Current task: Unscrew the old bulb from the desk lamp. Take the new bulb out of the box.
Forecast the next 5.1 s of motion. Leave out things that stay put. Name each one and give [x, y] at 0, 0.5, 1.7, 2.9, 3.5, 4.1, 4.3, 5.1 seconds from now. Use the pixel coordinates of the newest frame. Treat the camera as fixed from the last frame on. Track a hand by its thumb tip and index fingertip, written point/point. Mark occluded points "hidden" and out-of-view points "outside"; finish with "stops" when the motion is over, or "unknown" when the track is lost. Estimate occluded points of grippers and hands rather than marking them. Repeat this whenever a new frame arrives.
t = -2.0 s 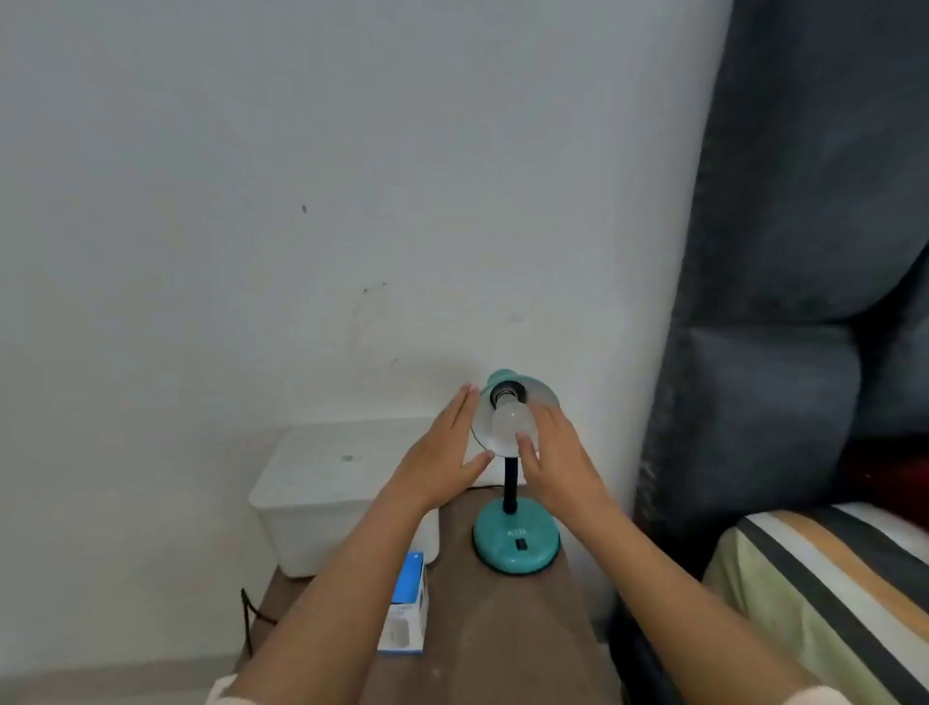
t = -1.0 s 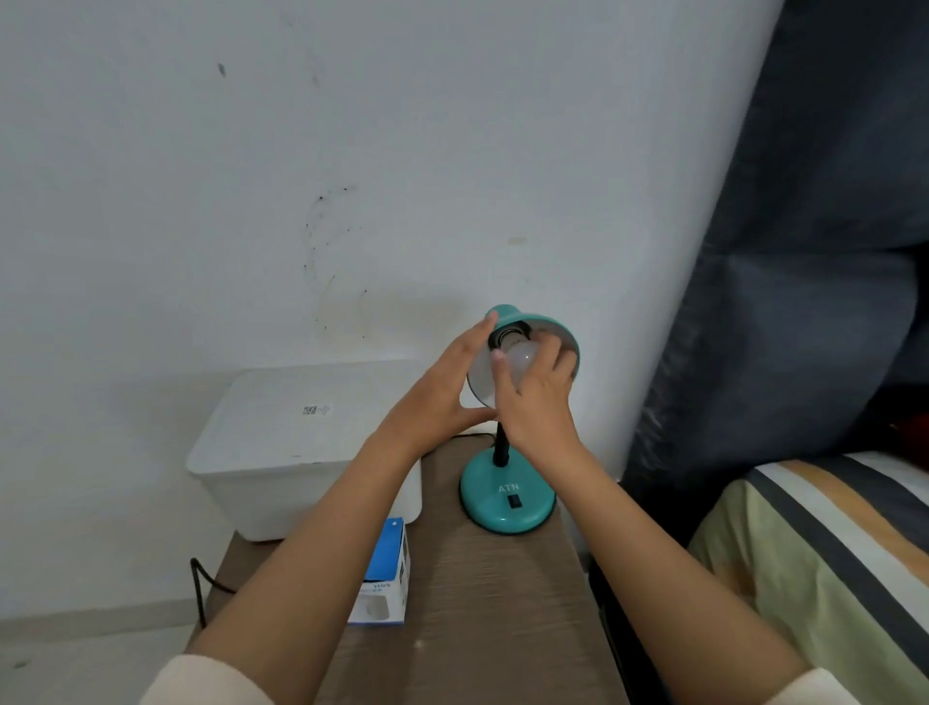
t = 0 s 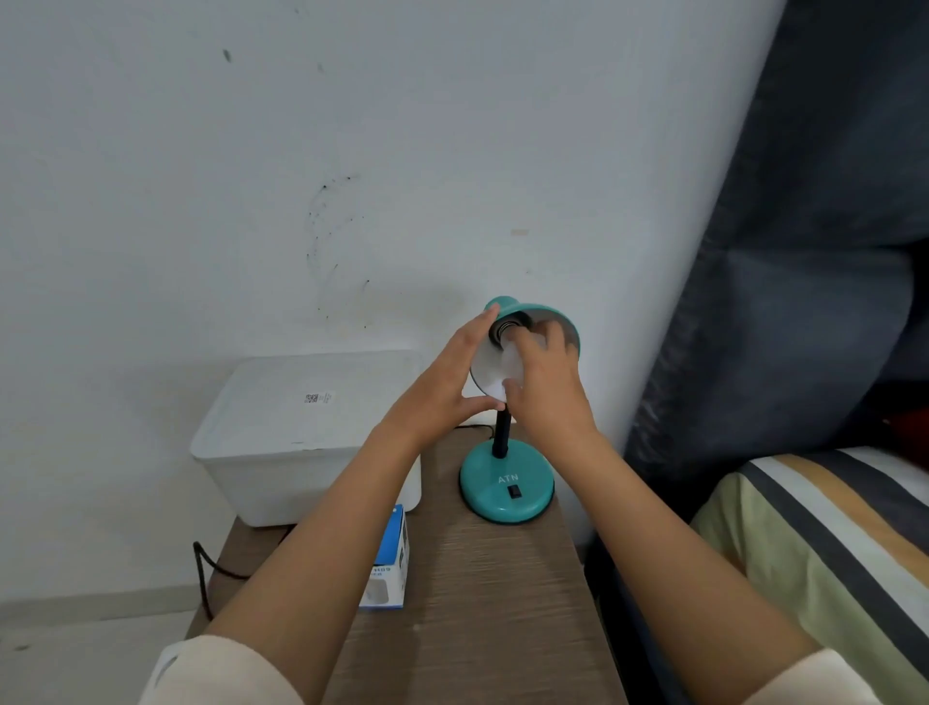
white light bulb: [514, 350] [511, 346] [516, 339] [485, 608] [463, 623] [431, 651] stops
blue and white bulb carton: [389, 558] [389, 558] [389, 558] [367, 563] [366, 568] [372, 577] [371, 577] [366, 582]
left hand: [507, 400]/[493, 307] [506, 399]/[492, 305] [502, 398]/[489, 306] [392, 581]/[345, 492] [386, 584]/[347, 504] [391, 599]/[349, 516] [389, 596]/[347, 515] [391, 597]/[340, 504]
right hand: [515, 376]/[507, 323] [517, 385]/[518, 334] [535, 389]/[504, 341] [461, 619]/[486, 567] [451, 603]/[467, 552] [376, 574]/[369, 527] [376, 574]/[366, 526] [388, 489]/[384, 467]

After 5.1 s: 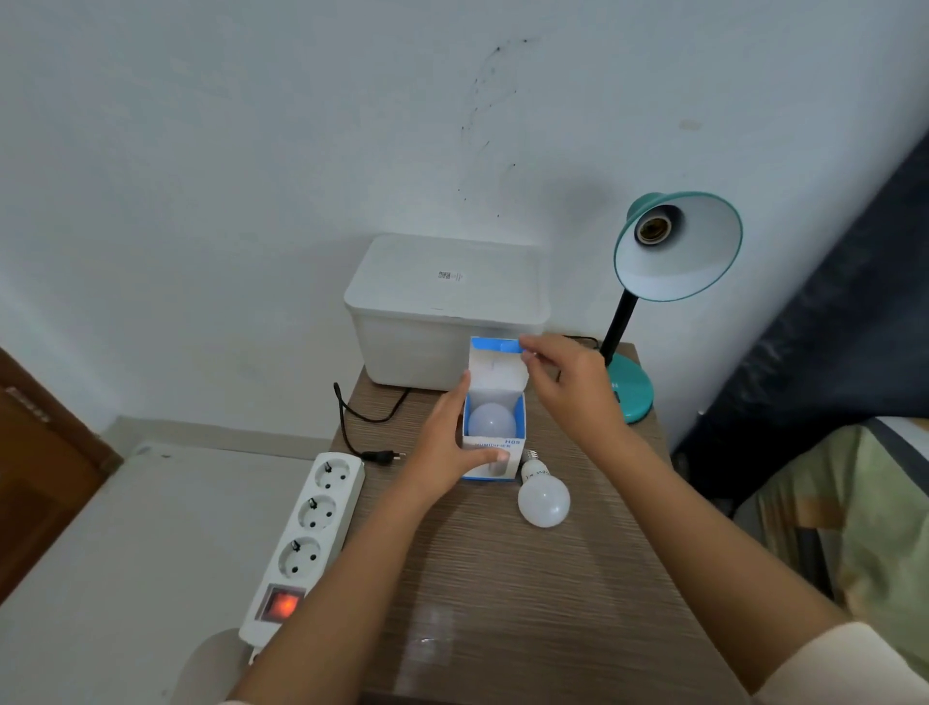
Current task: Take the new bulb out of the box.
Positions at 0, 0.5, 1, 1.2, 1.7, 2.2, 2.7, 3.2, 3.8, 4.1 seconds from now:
white light bulb: [492, 422] [484, 418] [505, 417] [509, 413] [551, 420] [556, 429] [560, 377] [559, 397] [543, 425] [542, 424]
left hand: [509, 452]/[468, 370] [506, 452]/[468, 369] [521, 458]/[477, 369] [519, 456]/[476, 372] [518, 455]/[474, 372] [515, 452]/[477, 368] [515, 453]/[480, 372] [513, 456]/[478, 383] [503, 446]/[479, 394] [500, 443]/[475, 398]
right hand: [525, 358]/[520, 339] [475, 427]/[475, 424] [491, 431]/[490, 397] [496, 428]/[497, 388] [531, 441]/[544, 407] [537, 422]/[557, 409] [547, 341]/[553, 349] [527, 381]/[535, 384] [514, 430]/[522, 409] [512, 427]/[519, 405]

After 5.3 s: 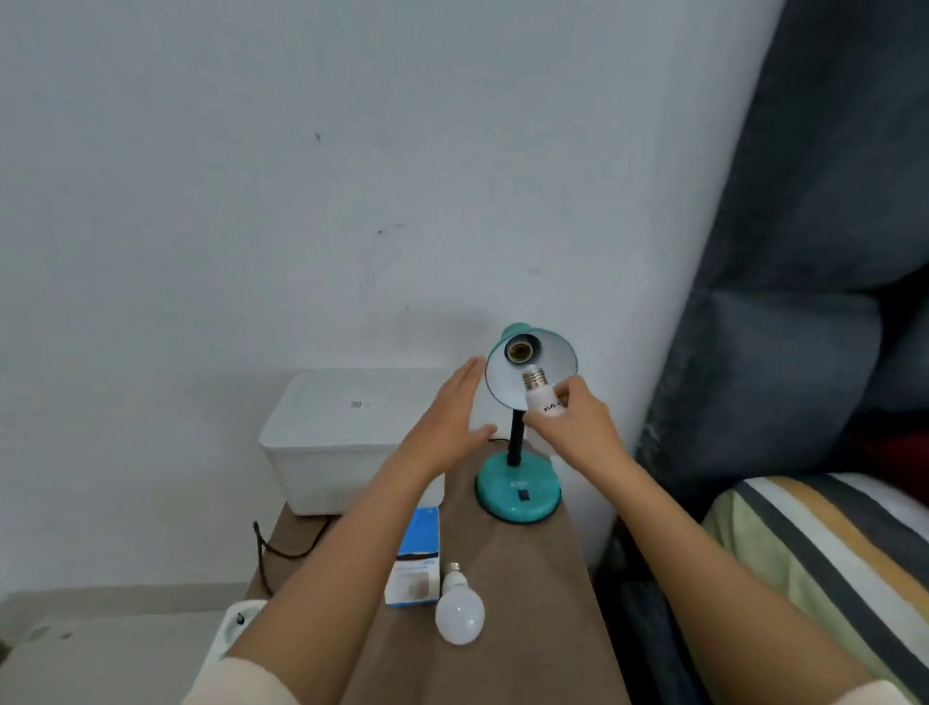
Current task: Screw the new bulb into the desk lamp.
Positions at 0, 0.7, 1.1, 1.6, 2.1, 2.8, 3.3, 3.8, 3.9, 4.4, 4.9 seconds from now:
white light bulb: [543, 401] [522, 368] [526, 373] [526, 366] [526, 371] [526, 371] [533, 367] [532, 364] [525, 371] [531, 363] [520, 369]
left hand: [495, 426]/[478, 358] [519, 402]/[506, 325] stops
right hand: [526, 414]/[545, 401] [514, 369]/[531, 366] [508, 382]/[534, 371] [510, 369]/[538, 366] [510, 375]/[534, 345] [511, 378]/[542, 351] [521, 375]/[547, 340] [520, 359]/[547, 344] [511, 380]/[540, 351] [518, 359]/[547, 345] [518, 362]/[533, 342]

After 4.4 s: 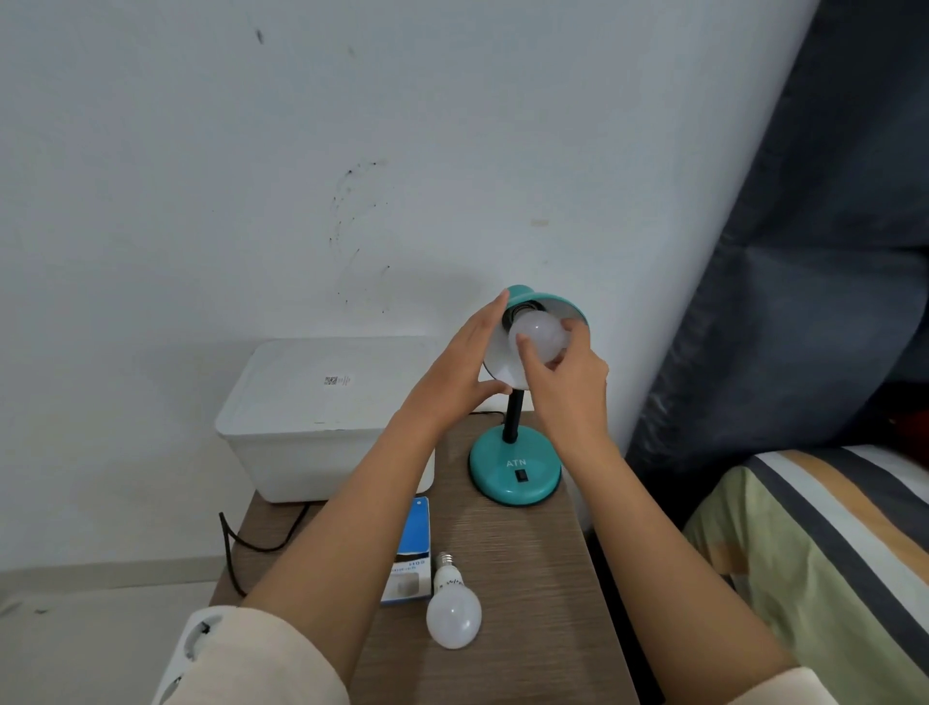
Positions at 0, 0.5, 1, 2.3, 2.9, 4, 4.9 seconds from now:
right hand: [522, 331]/[556, 313] [522, 335]/[540, 310] [518, 334]/[545, 300] [511, 347]/[541, 321] [516, 338]/[545, 323] [503, 346]/[551, 317] [509, 344]/[546, 311]

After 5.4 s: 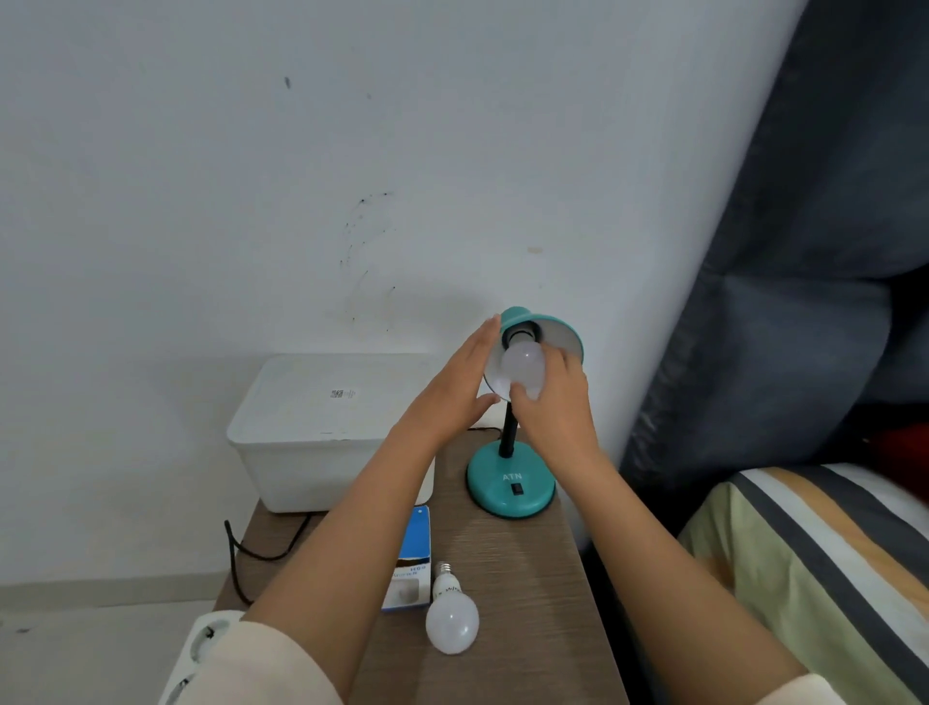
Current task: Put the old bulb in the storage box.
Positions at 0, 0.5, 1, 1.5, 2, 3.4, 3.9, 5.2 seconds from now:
white light bulb: [451, 616] [451, 616] [451, 616] [451, 616] hidden [447, 625] [460, 574] [361, 406]
white storage box lid: [341, 397] [341, 397] [341, 397] [329, 398] [369, 689] outside stops
left hand: [501, 391]/[492, 315] [338, 390]/[310, 371] [283, 403]/[266, 395] [241, 411]/[232, 392] outside [275, 551]/[223, 533] [307, 436]/[227, 419] [304, 433]/[239, 399]
right hand: [519, 380]/[537, 340] [430, 417]/[453, 393] [411, 400]/[438, 384] [412, 409]/[438, 388] outside/[505, 672] [432, 653]/[459, 611] [440, 581]/[470, 544] [358, 424]/[372, 385]

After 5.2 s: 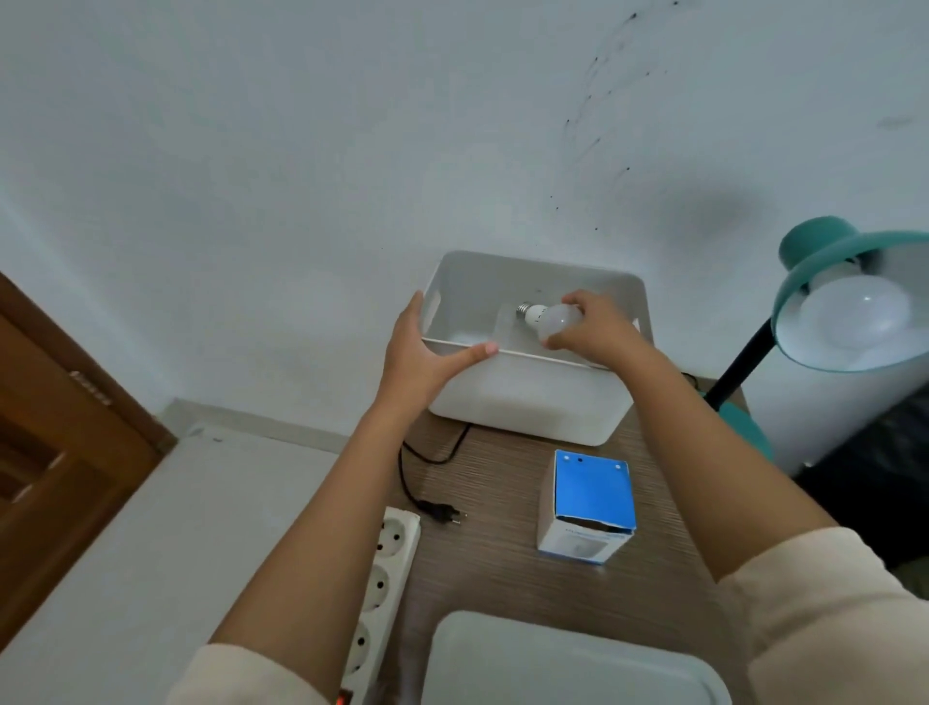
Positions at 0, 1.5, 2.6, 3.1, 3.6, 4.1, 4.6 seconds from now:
white light bulb: [553, 321] [619, 394] hidden hidden hidden hidden hidden
white storage box lid: [573, 669] [562, 680] [529, 326] [529, 311] stops
left hand: [492, 344]/[418, 288] outside/[424, 702] [464, 315]/[438, 293] [462, 291]/[427, 269] [457, 284]/[423, 267] stops
right hand: [543, 342]/[561, 296] outside [636, 341]/[639, 327] [626, 326]/[630, 335] [625, 321]/[626, 325] [627, 311]/[645, 293] [635, 324]/[651, 317]

